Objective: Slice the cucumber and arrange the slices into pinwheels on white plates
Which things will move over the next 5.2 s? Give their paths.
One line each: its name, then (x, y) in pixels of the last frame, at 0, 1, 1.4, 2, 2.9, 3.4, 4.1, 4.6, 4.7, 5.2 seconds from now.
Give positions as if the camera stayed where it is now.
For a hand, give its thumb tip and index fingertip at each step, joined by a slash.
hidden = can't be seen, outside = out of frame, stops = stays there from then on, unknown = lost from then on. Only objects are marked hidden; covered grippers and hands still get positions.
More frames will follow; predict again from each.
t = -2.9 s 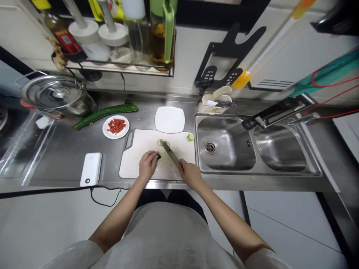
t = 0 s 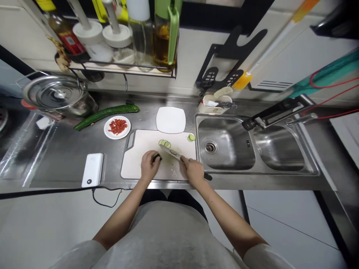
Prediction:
kitchen knife with black handle: (183, 159) (193, 166) (192, 165) (173, 162) (170, 165) (170, 165) (171, 168) (169, 166) (168, 166) (165, 162)
thin cucumber slice: (173, 152) (170, 147) stops
left hand: (158, 157)/(157, 152) (169, 145)/(168, 145) (164, 140)/(164, 139) (158, 159)/(160, 155) stops
right hand: (182, 162)/(182, 157) (196, 172)/(194, 162) (195, 170)/(194, 163) (176, 166)/(177, 165) (174, 172)/(174, 170) (175, 172)/(173, 171) (177, 176)/(175, 175) (173, 172)/(172, 171) (172, 172)/(171, 170) (170, 170)/(169, 168)

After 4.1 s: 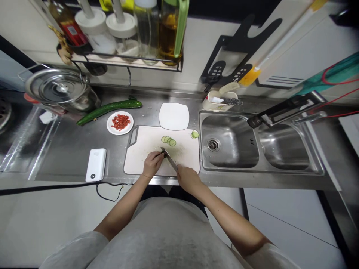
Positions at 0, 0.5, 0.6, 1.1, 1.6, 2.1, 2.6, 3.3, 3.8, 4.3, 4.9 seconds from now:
kitchen knife with black handle: (174, 164) (172, 163) (171, 162) (169, 159) (182, 158) (195, 159) (195, 163) (187, 159) (174, 163) (174, 166) (174, 166)
left hand: (162, 158)/(164, 154) (162, 157)/(164, 154) (162, 157)/(164, 154) (162, 157)/(164, 154) (159, 154)/(160, 150) (179, 151)/(180, 149) (174, 142)/(175, 142) (161, 152)/(163, 150) (162, 159)/(164, 155) stops
right hand: (180, 172)/(178, 171) (176, 169)/(175, 168) (176, 168)/(175, 167) (173, 166)/(172, 165) (184, 162)/(183, 158) (194, 162)/(190, 152) (198, 168)/(196, 159) (190, 165)/(190, 167) (178, 170)/(178, 168) (179, 173)/(178, 172) (179, 174)/(178, 173)

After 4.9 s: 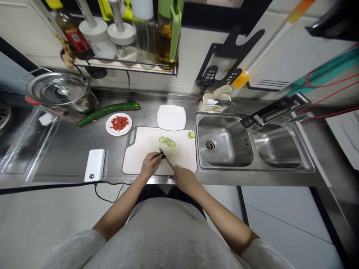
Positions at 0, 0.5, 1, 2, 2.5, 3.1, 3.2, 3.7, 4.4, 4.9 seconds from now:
kitchen knife with black handle: (171, 164) (170, 163) (168, 161) (191, 158) (194, 162) (194, 164) (193, 163) (173, 162) stops
left hand: (160, 159)/(163, 155) (160, 159)/(163, 155) (160, 159)/(162, 155) (172, 148)/(172, 143) (173, 145)/(175, 145) (172, 139)/(173, 138) (166, 138)/(167, 137) (159, 159)/(162, 155) stops
right hand: (177, 172)/(175, 171) (174, 170)/(173, 169) (172, 167)/(170, 166) (192, 159)/(188, 151) (197, 166)/(193, 158) (198, 169)/(196, 163) (196, 168)/(195, 164) (176, 167)/(177, 167) (177, 171)/(176, 170) (175, 169)/(174, 168)

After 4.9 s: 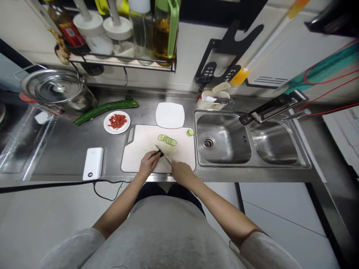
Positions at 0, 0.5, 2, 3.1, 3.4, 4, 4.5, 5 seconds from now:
kitchen knife with black handle: (169, 161) (168, 159) (190, 158) (190, 156) (190, 156) (188, 155) (169, 158) (169, 162)
left hand: (158, 158)/(161, 153) (158, 158)/(161, 154) (177, 152)/(177, 148) (178, 149)/(178, 147) (174, 143)/(175, 143) (159, 140)/(160, 139) (158, 157)/(160, 153) (158, 158)/(160, 155)
right hand: (174, 167)/(173, 166) (171, 165)/(170, 163) (192, 161)/(187, 151) (193, 158)/(189, 151) (193, 160)/(189, 152) (191, 162)/(190, 162) (174, 164)/(173, 163) (174, 168)/(174, 167)

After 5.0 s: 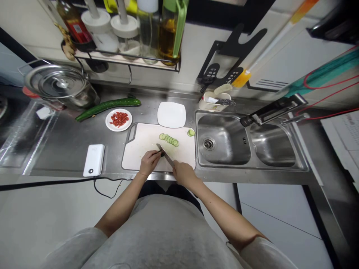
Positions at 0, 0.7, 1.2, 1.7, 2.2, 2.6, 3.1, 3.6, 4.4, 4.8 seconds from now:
kitchen knife with black handle: (170, 161) (170, 159) (168, 158) (166, 156) (164, 154) (163, 153) (162, 153) (178, 156) (175, 160) (175, 161)
short dark green cucumber piece: (160, 153) (160, 153) (161, 153) (160, 153) (160, 153) (160, 153) (160, 154) (156, 152) (141, 140) (142, 144)
left hand: (159, 156)/(161, 154) (159, 156)/(161, 153) (159, 156)/(161, 153) (159, 156)/(161, 153) (159, 156)/(161, 152) (159, 156)/(161, 153) (159, 156)/(161, 152) (158, 153)/(156, 147) (146, 142)/(139, 133) (146, 145)/(140, 136)
right hand: (175, 167)/(174, 166) (174, 166)/(173, 166) (172, 165)/(170, 163) (170, 162)/(169, 161) (168, 160)/(167, 160) (166, 159)/(166, 157) (166, 158)/(165, 157) (180, 159)/(179, 156) (175, 166)/(176, 156) (187, 144)/(190, 142)

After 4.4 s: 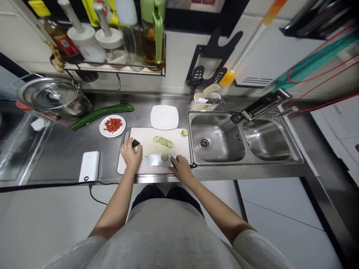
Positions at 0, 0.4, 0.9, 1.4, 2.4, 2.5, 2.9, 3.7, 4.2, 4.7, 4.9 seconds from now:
short dark green cucumber piece: (135, 143) (136, 147) (136, 141) (136, 136) stops
thin cucumber slice: (164, 157) (165, 157) (165, 157) (165, 157) (146, 156) (147, 155) (149, 159) (150, 152) stops
left hand: (140, 146)/(133, 137) (140, 148)/(133, 140) (138, 143)/(135, 136) (153, 147)/(149, 143) (142, 154)/(142, 153) (144, 154)/(145, 150) (147, 162)/(149, 156) (151, 155)/(148, 150) stops
right hand: (170, 167)/(171, 157) (181, 145)/(183, 142) (172, 160)/(174, 158) (174, 168)/(175, 163) (178, 165)/(177, 161) (179, 164)/(177, 161) (179, 165)/(178, 162) (174, 164)/(173, 161) (169, 167)/(168, 165) stops

